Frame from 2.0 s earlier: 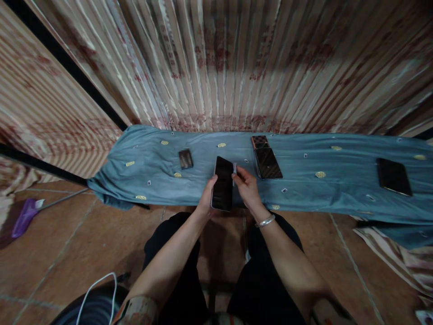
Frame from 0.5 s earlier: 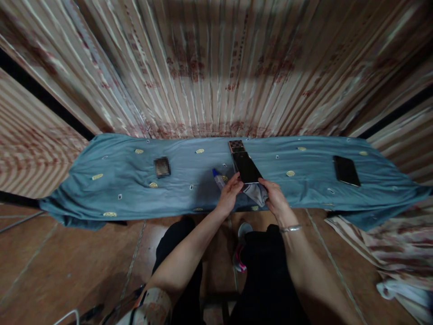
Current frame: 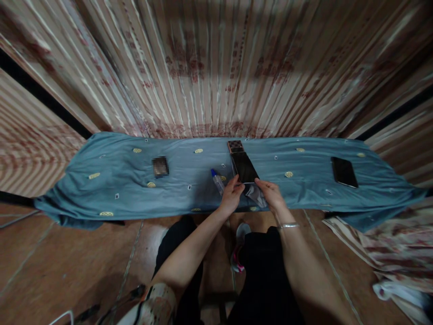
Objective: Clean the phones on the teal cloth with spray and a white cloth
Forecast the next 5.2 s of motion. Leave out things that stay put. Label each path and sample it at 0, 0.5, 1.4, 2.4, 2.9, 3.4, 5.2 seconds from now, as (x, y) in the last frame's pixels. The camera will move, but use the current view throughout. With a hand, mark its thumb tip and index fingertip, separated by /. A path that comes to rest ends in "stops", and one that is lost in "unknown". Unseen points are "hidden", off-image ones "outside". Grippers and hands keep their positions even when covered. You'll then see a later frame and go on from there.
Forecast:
white cleaning cloth: (256, 196) (255, 196) (255, 196) (237, 191) (197, 199) (192, 184) (187, 176)
clear spray bottle with blue cap: (218, 181) (218, 181) (218, 181) (218, 181) (218, 181) (218, 181) (192, 185)
left hand: (244, 184)/(240, 174) (246, 188)/(241, 174) (248, 187)/(242, 172) (228, 187)/(222, 169) (181, 182)/(167, 171) (178, 174)/(176, 171) unknown
right hand: (254, 178)/(255, 187) (252, 176)/(260, 191) (253, 178)/(258, 190) (234, 175)/(234, 181) (188, 189)/(194, 195) (188, 177)/(188, 177) (196, 176)/(193, 171)

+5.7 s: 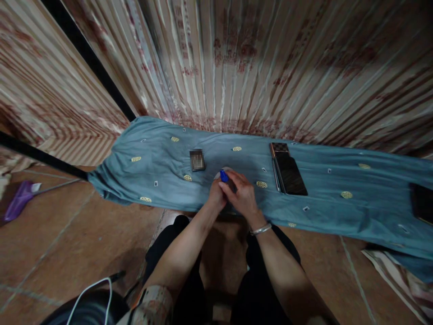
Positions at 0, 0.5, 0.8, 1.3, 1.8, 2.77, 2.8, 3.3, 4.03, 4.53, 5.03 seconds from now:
white cleaning cloth: (219, 175) (228, 177) (224, 175) (227, 177) (225, 175) (236, 173) (237, 174) (235, 176) (245, 163) (241, 166) (241, 166)
clear spray bottle with blue cap: (227, 181) (243, 190) (242, 192) (244, 192) (242, 193) (258, 173) stops
small black folded phone: (197, 160) (197, 160) (197, 160) (197, 160) (197, 160) (197, 160) (197, 160) (210, 167) (233, 180) (229, 182) (229, 180)
left hand: (226, 175)/(227, 178) (228, 172)/(233, 178) (232, 181)/(231, 180) (233, 187)/(233, 183) (231, 186)/(231, 181) (212, 169)/(209, 160) (209, 168)/(205, 158) unknown
right hand: (222, 181)/(221, 171) (242, 177)/(239, 163) (235, 181)/(234, 165) (236, 178)/(237, 172) (237, 180)/(235, 169) (241, 174)/(240, 175) (242, 174)/(241, 176) (241, 176)/(239, 177) (246, 172)/(240, 172) (244, 177)/(237, 171) (239, 175)/(236, 170)

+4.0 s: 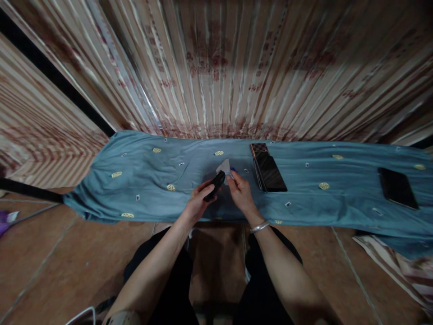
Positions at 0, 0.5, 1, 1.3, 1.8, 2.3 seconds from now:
white cleaning cloth: (225, 168) (222, 172) (223, 171) (217, 174) (214, 176) (213, 185)
small black folded phone: (214, 186) (212, 188) (210, 186) (209, 191) (211, 193) (213, 197)
left hand: (214, 186)/(215, 181) (218, 194)/(208, 176) (202, 182)/(205, 180) (204, 186)/(216, 186) (209, 185)/(215, 179) (213, 187)/(214, 176)
right hand: (227, 177)/(221, 177) (225, 182)/(219, 177) (220, 180)/(219, 176) (218, 184)/(214, 177) (218, 186)/(211, 178) (217, 189)/(213, 183)

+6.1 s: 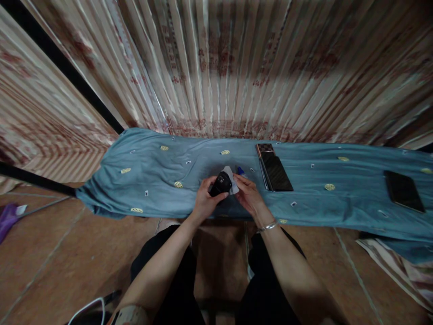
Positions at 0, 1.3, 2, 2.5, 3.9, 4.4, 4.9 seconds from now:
white cleaning cloth: (231, 180) (220, 186) (214, 187) (215, 187) (220, 182) (209, 185) (212, 184)
small black folded phone: (221, 185) (212, 176) (213, 176) (216, 177) (217, 181) (210, 178) (215, 179)
left hand: (226, 193)/(219, 179) (216, 177)/(212, 175) (209, 176)/(207, 167) (211, 178)/(210, 170) (219, 180)/(213, 170) (205, 174)/(203, 169) (209, 177)/(208, 171)
right hand: (231, 178)/(229, 175) (220, 190)/(217, 181) (218, 193)/(214, 180) (218, 194)/(214, 179) (221, 186)/(218, 177) (213, 195)/(207, 181) (217, 195)/(211, 181)

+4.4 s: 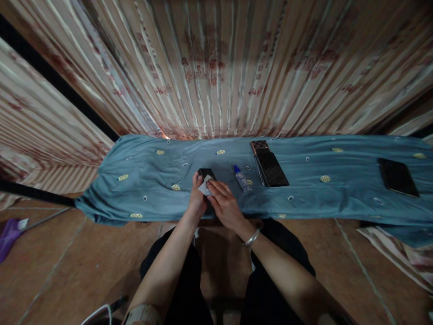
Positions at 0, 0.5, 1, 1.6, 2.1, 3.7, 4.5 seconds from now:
white cleaning cloth: (205, 186) (208, 185) (217, 175) (216, 180) (213, 185) (222, 180) (227, 177)
small black folded phone: (206, 179) (211, 179) (217, 189) (213, 185) (206, 183) hidden (222, 190)
left hand: (201, 175)/(199, 171) (205, 178)/(204, 172) (213, 178)/(213, 173) (204, 176)/(205, 172) (196, 176)/(202, 171) unknown
right hand: (210, 196)/(203, 182) (214, 195)/(207, 182) (222, 182)/(217, 170) (222, 186)/(215, 177) (220, 192)/(212, 182) (223, 182)/(221, 173) (232, 182)/(224, 170)

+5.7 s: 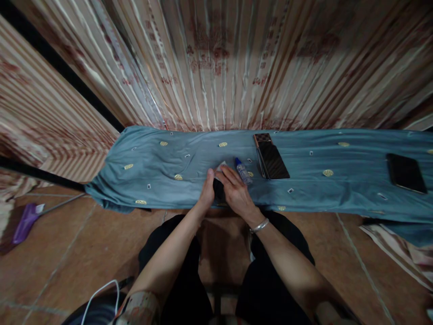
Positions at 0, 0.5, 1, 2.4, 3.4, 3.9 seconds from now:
white cleaning cloth: (221, 167) (211, 183) (220, 171) (222, 169) (220, 171) (216, 180)
small black folded phone: (218, 187) (208, 173) (218, 185) (215, 188) (213, 184) (208, 178)
left hand: (210, 168)/(222, 168) (192, 162)/(215, 170) (209, 170)/(222, 165) (212, 170)/(219, 176) (207, 174)/(216, 175) (200, 171)/(207, 170)
right hand: (226, 182)/(213, 172) (219, 198)/(205, 183) (219, 188)/(216, 168) (221, 189)/(210, 177) (222, 180)/(218, 168) (226, 191)/(211, 177)

